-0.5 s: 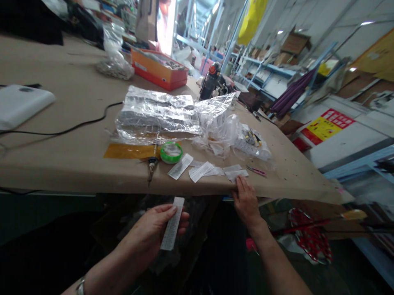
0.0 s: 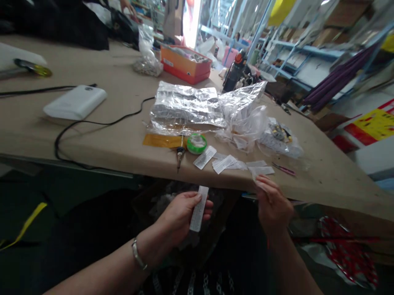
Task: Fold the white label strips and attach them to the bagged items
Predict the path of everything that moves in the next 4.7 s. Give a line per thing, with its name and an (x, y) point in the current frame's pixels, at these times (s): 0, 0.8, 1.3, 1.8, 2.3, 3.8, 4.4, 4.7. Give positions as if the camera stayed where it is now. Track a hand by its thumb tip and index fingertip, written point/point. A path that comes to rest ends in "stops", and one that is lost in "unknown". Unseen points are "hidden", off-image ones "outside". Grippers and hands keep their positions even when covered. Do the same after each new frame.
white label strips: (199, 209) (191, 205) (195, 219) (196, 222) (189, 218) (180, 220) (177, 193) (177, 185)
left hand: (204, 196)/(208, 198) (198, 194)/(198, 196) (204, 202)/(209, 207) (206, 208)/(207, 216) (200, 205)/(201, 212) (194, 204)/(195, 211) (181, 193)/(185, 201) (173, 183)/(177, 184)
right hand: (253, 192)/(251, 186) (196, 216)/(187, 214) (208, 210)/(202, 192) (200, 214)/(194, 198) (198, 207)/(193, 194) (186, 207)/(185, 192) (183, 192)/(183, 194) (180, 183)/(182, 186)

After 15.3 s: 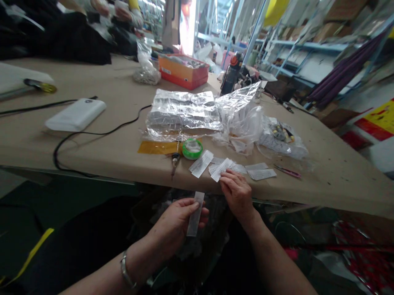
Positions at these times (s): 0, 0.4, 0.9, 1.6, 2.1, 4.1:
white label strips: (195, 215) (198, 212) (202, 214) (204, 207) (206, 215) (188, 231)
white label strip: (222, 170) (224, 169) (208, 198) hidden hidden hidden
left hand: (203, 205)/(204, 206) (205, 202)/(207, 203) (209, 199)/(213, 198) (212, 201)/(212, 200) (213, 205)/(213, 204) (195, 204)/(198, 205)
right hand: (222, 182)/(218, 177) (223, 180)/(219, 177) (214, 209)/(207, 211) (207, 221)/(200, 222) (253, 187)/(264, 171) (195, 239)/(187, 239)

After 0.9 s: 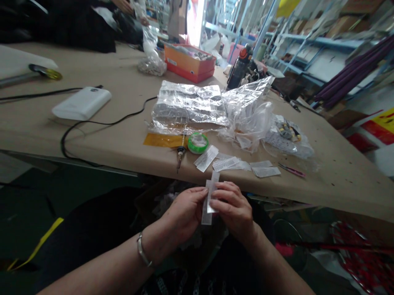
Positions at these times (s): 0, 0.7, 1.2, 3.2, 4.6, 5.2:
white label strips: (207, 206) (209, 201) (210, 208) (193, 223) (198, 221) (202, 231)
left hand: (214, 193)/(218, 192) (216, 194)/(217, 194) (217, 199)/(217, 198) (200, 196)/(203, 198) (206, 206)/(210, 210) (214, 219)/(214, 230)
right hand: (218, 202)/(211, 204) (211, 214)/(204, 214) (256, 183)/(269, 168) (200, 230)/(191, 230) (215, 221)/(215, 207) (209, 225)/(203, 214)

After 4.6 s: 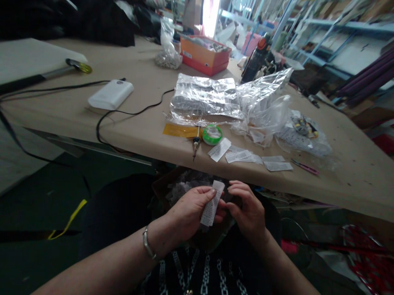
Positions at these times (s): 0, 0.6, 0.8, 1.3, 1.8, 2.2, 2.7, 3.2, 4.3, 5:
white label strips: (212, 203) (216, 213) (211, 206) (203, 201) (196, 180) (191, 170) (192, 168) (193, 166) hidden hidden
left hand: (220, 192)/(223, 195) (227, 203)/(227, 213) (221, 195)/(221, 204) (211, 189)/(215, 196) (202, 182)/(204, 187) (192, 168)/(194, 171) (189, 165)/(194, 168) (190, 162)/(194, 165) (140, 201)/(151, 195) (199, 203)/(203, 206)
right hand: (227, 205)/(228, 193) (222, 208)/(216, 198) (220, 197)/(217, 180) (216, 187)/(214, 182) (200, 177)/(202, 180) (196, 169)/(197, 172) (197, 166)/(196, 168) (197, 163)/(197, 165) (215, 164)/(217, 150) (220, 162)/(214, 160)

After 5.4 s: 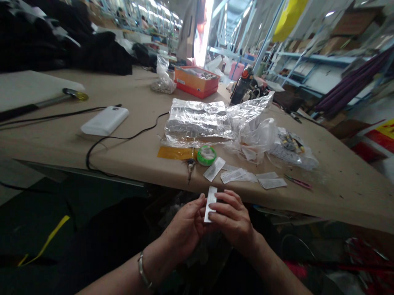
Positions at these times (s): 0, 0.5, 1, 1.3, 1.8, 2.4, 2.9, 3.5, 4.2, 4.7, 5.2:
white label strips: (211, 205) (206, 217) (212, 216) (212, 217) (213, 217) (215, 220) (215, 222) (210, 218) (210, 225) (207, 231) (208, 238)
white label strip: (233, 175) (233, 176) (236, 178) (217, 212) hidden hidden hidden hidden hidden hidden hidden
white label strip: hidden hidden hidden hidden (270, 184) (274, 180) (284, 190) hidden hidden hidden hidden
left hand: (209, 200)/(214, 204) (214, 206)/(214, 208) (218, 204)/(220, 207) (220, 207)/(223, 207) (221, 209)/(222, 208) (221, 209)/(224, 212) (223, 211)/(225, 213) (218, 210)/(218, 210) (216, 210)/(220, 213) (218, 218)/(220, 229) (221, 225)/(221, 241)
right hand: (215, 219)/(209, 221) (232, 187)/(227, 178) (240, 187)/(235, 185) (221, 222)/(215, 224) (218, 227)/(211, 229) (264, 197)/(271, 181) (283, 201)/(278, 195) (215, 232)/(206, 232) (223, 216)/(225, 207) (213, 214)/(213, 210) (218, 228)/(211, 222)

